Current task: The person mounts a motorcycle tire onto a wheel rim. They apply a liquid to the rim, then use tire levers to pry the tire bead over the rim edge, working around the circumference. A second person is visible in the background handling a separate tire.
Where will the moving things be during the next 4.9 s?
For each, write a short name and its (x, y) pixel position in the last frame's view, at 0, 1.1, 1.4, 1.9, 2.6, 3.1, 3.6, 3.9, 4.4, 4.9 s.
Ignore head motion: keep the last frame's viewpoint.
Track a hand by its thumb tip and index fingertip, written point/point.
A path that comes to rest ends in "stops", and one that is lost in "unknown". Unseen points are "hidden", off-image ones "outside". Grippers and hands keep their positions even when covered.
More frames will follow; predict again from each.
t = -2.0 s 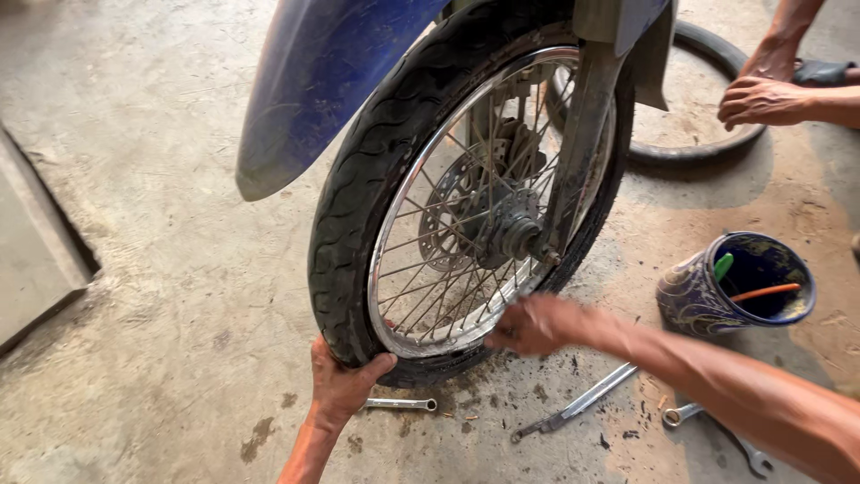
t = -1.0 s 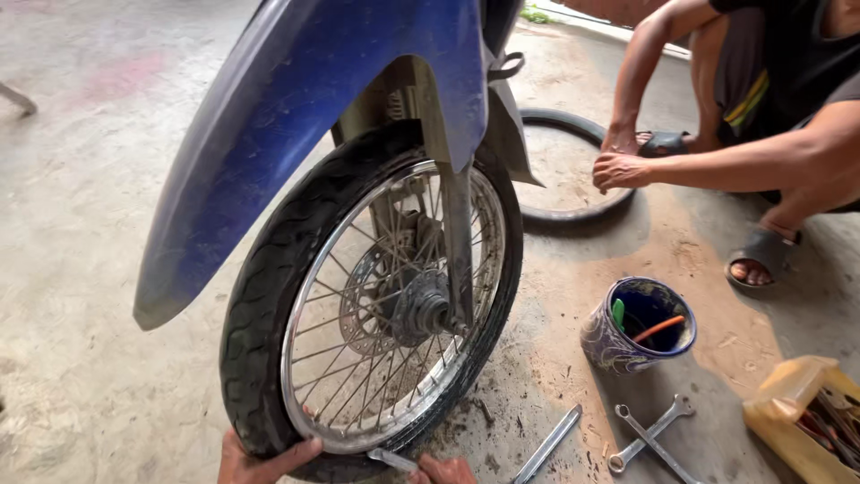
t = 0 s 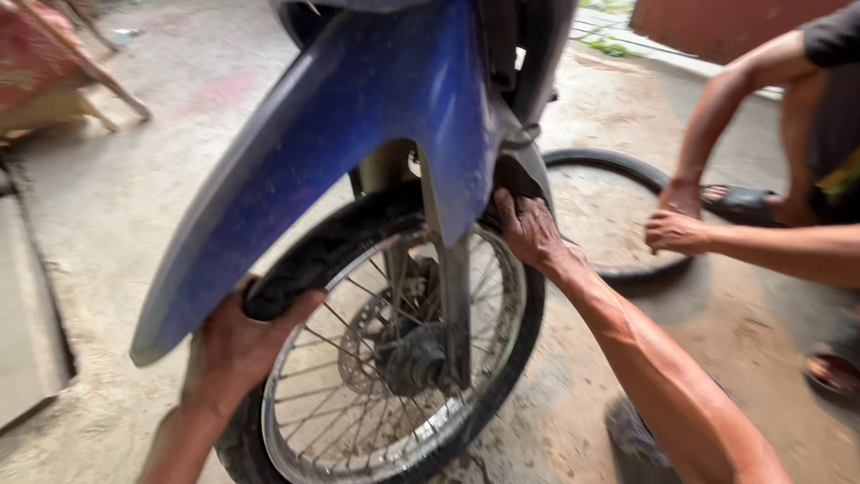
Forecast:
spoked motorcycle wheel with black tire: (383, 343) (347, 343) (348, 346) (366, 344) (371, 341) (375, 339) (392, 323) (405, 318) (397, 311) (392, 316)
flat steel tire lever: hidden hidden hidden hidden hidden hidden outside outside outside (427, 449)
left hand: (313, 312)/(273, 317) (476, 314)/(442, 298) (478, 309)/(454, 315) (271, 378)/(193, 377) (279, 395)/(221, 385) (284, 385)/(223, 364) (293, 453)/(241, 445) outside/(322, 483) outside outside/(370, 479)
right hand: (506, 193)/(501, 191) (497, 200)/(491, 222) (504, 201)/(498, 219) (514, 212)/(509, 215) (510, 318)/(501, 316) (505, 333)/(493, 324) outside outside outside (438, 453)/(451, 452)

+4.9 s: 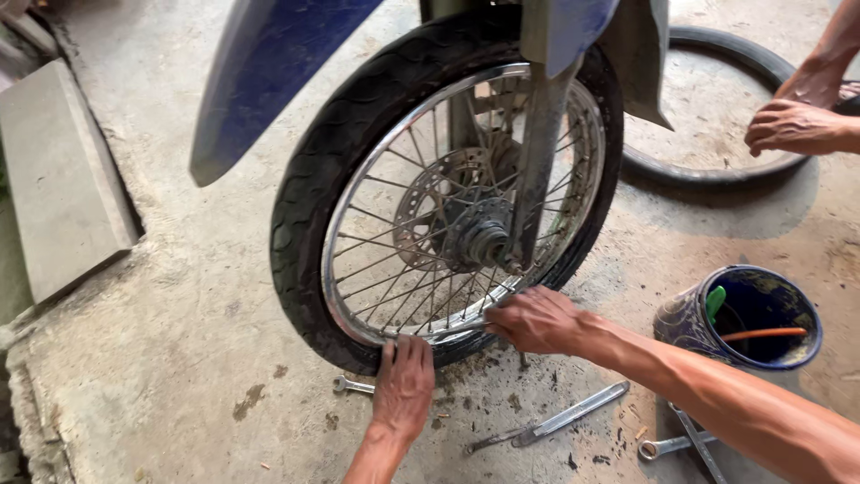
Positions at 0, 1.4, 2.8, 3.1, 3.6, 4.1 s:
flat steel tire lever: (477, 324) (425, 388) (401, 398) (380, 403) (448, 377) (438, 333)
left hand: (416, 365)/(419, 344) (350, 346)/(347, 316) (347, 329)/(337, 306) (375, 360)/(364, 328) (363, 350)/(356, 320) (366, 351)/(357, 323)
right hand: (489, 328)/(500, 330) (433, 400)/(433, 399) (393, 397)/(381, 414) (379, 413)/(375, 422) (456, 380)/(458, 385) (450, 330)/(475, 334)

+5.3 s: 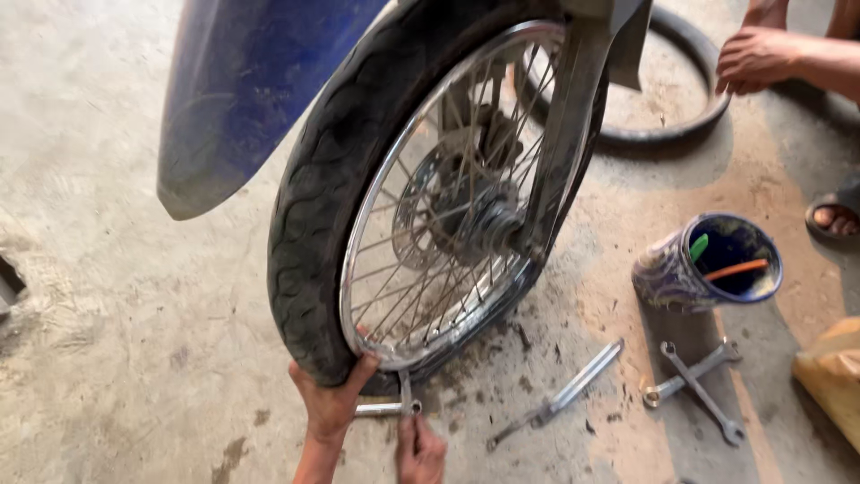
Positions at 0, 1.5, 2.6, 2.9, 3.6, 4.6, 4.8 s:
flat steel tire lever: (407, 406) (477, 335) (460, 332) (474, 344) (413, 402) (436, 398) (436, 401)
right hand: (402, 411)/(396, 421) (474, 341)/(504, 343) (465, 341)/(504, 342) (472, 352)/(503, 369) (398, 396)/(391, 401) (441, 411)/(448, 422) (436, 414)/(451, 431)

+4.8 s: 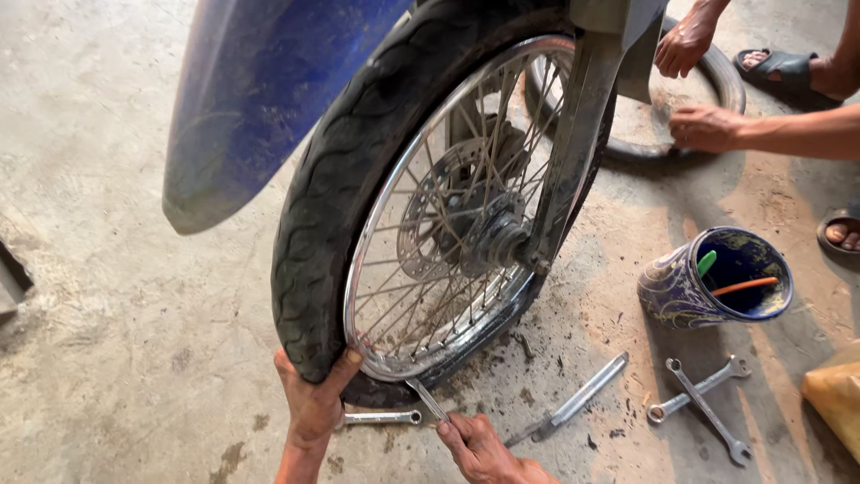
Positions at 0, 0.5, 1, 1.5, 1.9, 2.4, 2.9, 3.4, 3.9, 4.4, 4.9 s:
spoked motorcycle wheel with black tire: (446, 208) (447, 205) (451, 214) (443, 215) (448, 220) (430, 224) (464, 196) (454, 211) (447, 238) (437, 229) (467, 205)
flat steel tire lever: (435, 410) (440, 401) (449, 411) (460, 422) (468, 431) (468, 431) (468, 431) (462, 435) (453, 440) (447, 456) (464, 344)
left hand: (359, 352)/(353, 340) (364, 348)/(355, 333) (371, 328)/(351, 317) (376, 293)/(359, 280) (371, 262)/(341, 232) (331, 260)/(293, 253) (356, 265)/(295, 248) (376, 337)/(336, 334) (385, 317)/(334, 318) (383, 338)/(314, 314) (394, 399)/(394, 358)
right hand: (435, 423)/(449, 442) (456, 411)/(459, 404) (471, 383)/(440, 356) (308, 107)/(298, 69) (542, 130)/(518, 91) (577, 67)/(574, 44) (608, 150)/(609, 144) (529, 440)/(501, 420) (494, 418)/(483, 402) (483, 447)/(483, 438) (485, 343)/(501, 335)

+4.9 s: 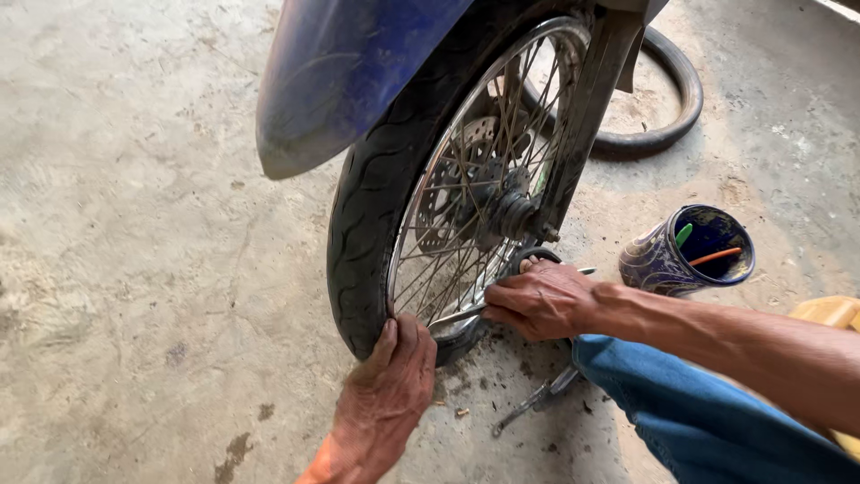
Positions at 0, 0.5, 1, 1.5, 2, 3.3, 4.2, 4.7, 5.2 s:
flat steel tire lever: (477, 311) (461, 306) (452, 314) (450, 313) (448, 311) (441, 377) (409, 399) (416, 397) (441, 406)
left hand: (409, 369)/(407, 330) (414, 369)/(413, 339) (429, 320)/(382, 282) (404, 288)/(357, 272) (404, 292)/(356, 283) (398, 299)/(356, 281) (396, 285)/(363, 269) (402, 296)/(369, 280) (404, 270)/(360, 254)
right hand: (490, 313)/(504, 307) (459, 313)/(477, 302) (462, 321)/(492, 310) (455, 318)/(488, 306) (451, 320)/(489, 307) (462, 386)/(494, 429) (396, 412)/(405, 443) (405, 388)/(407, 393) (447, 398)/(451, 384)

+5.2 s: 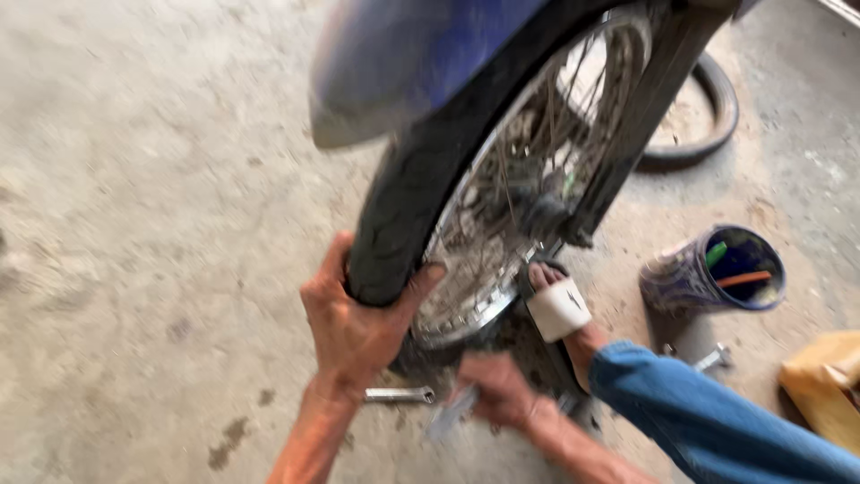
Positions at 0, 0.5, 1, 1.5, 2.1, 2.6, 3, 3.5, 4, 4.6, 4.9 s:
flat steel tire lever: (454, 410) (507, 302) (489, 301) (487, 304) (495, 303) (491, 314) (484, 337) (479, 322) (484, 338) (492, 376) (486, 386)
left hand: (437, 266)/(390, 244) (445, 377)/(444, 349) (445, 373)/(441, 344) (452, 370)/(445, 347) (456, 367)/(442, 368) (462, 368)/(445, 364) (440, 344)/(346, 315) (432, 309)/(384, 289) (428, 305)/(382, 290) (421, 302)/(386, 287) (420, 298)/(388, 287)
right hand: (456, 401)/(461, 387) (517, 319)/(525, 304) (494, 313)/(509, 299) (487, 310)/(519, 300) (495, 306)/(529, 296) (491, 324)/(526, 320) (491, 333)/(528, 330) (487, 325)/(530, 315) (495, 334)/(531, 339) (492, 397)/(524, 423) (480, 407)/(499, 433)

